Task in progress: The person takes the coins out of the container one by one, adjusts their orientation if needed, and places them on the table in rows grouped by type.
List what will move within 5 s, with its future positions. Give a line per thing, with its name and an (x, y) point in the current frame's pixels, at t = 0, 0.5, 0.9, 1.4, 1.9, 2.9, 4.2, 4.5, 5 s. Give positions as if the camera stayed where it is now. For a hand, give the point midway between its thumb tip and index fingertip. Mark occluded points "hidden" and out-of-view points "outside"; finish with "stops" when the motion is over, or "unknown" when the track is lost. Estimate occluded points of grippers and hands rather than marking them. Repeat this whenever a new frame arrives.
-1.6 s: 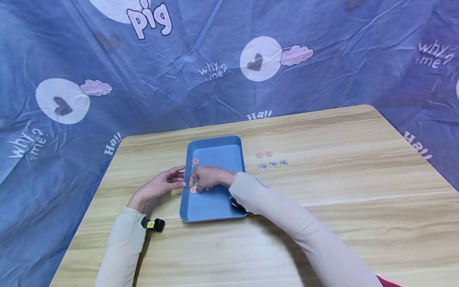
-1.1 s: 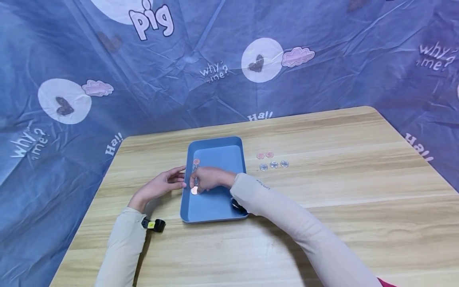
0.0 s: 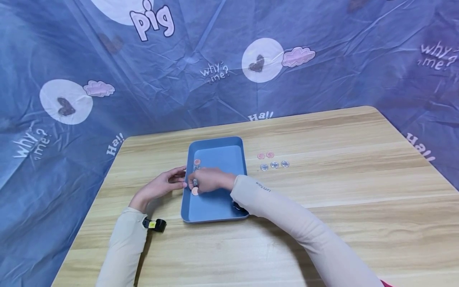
pink coin: (195, 191) (193, 186) (192, 177) (204, 165) (226, 157) (265, 146) (282, 153) stops
right hand: (198, 193) (195, 188) (197, 178) (207, 166) (231, 158) (271, 145) (287, 153) stops

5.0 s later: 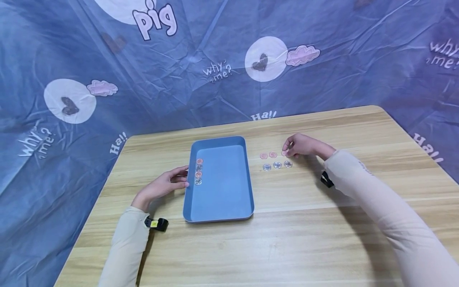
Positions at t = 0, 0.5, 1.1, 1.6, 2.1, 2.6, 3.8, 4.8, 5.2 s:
right hand: (291, 155) (291, 153) (289, 134) (267, 131) (230, 138) (203, 151) (198, 174) (201, 182) (201, 183)

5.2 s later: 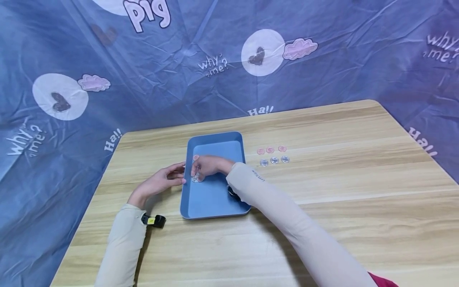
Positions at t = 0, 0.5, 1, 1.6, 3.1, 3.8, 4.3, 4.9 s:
silver coin: (195, 179) (195, 178) (198, 178) (198, 178) (220, 146) (261, 128) (274, 134) (281, 143)
right hand: (198, 180) (200, 181) (202, 178) (201, 178) (225, 145) (268, 127) (282, 134) (288, 142)

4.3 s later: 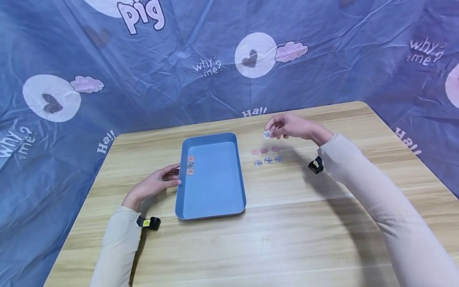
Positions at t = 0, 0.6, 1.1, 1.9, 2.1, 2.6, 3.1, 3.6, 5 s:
silver coin: (268, 134) (274, 143) (283, 150) (289, 155) stops
right hand: (275, 134) (281, 142) (290, 151) (295, 157) (295, 158) (295, 158) (296, 157) (293, 145) (211, 133)

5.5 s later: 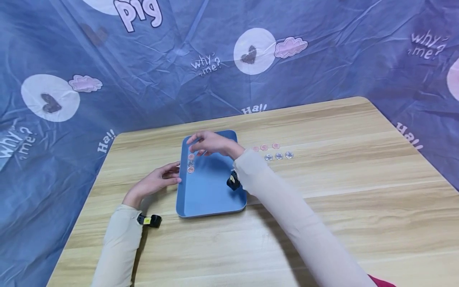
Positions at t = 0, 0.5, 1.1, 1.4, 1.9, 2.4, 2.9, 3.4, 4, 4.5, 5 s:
pink coin: (191, 169) (191, 169) (191, 169) (190, 170) (190, 170) (190, 171) (192, 171) (193, 170) (190, 163) (194, 149) (207, 143)
right hand: (191, 146) (190, 159) (190, 167) (191, 170) (193, 171) (193, 172) (195, 172) (196, 170) (191, 163) (196, 149) (208, 142)

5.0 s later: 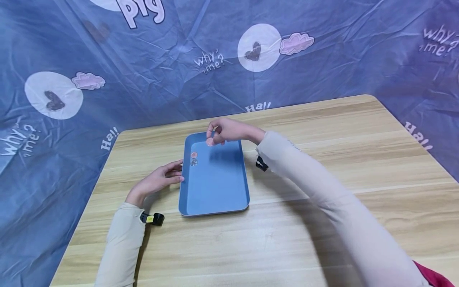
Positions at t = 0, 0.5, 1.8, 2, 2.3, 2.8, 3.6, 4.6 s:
pink coin: (210, 142) (221, 135) (282, 137) (285, 139) (287, 142) stops
right hand: (211, 141) (226, 134) (288, 137) (291, 139) (294, 142) (295, 143) (295, 143) (276, 118)

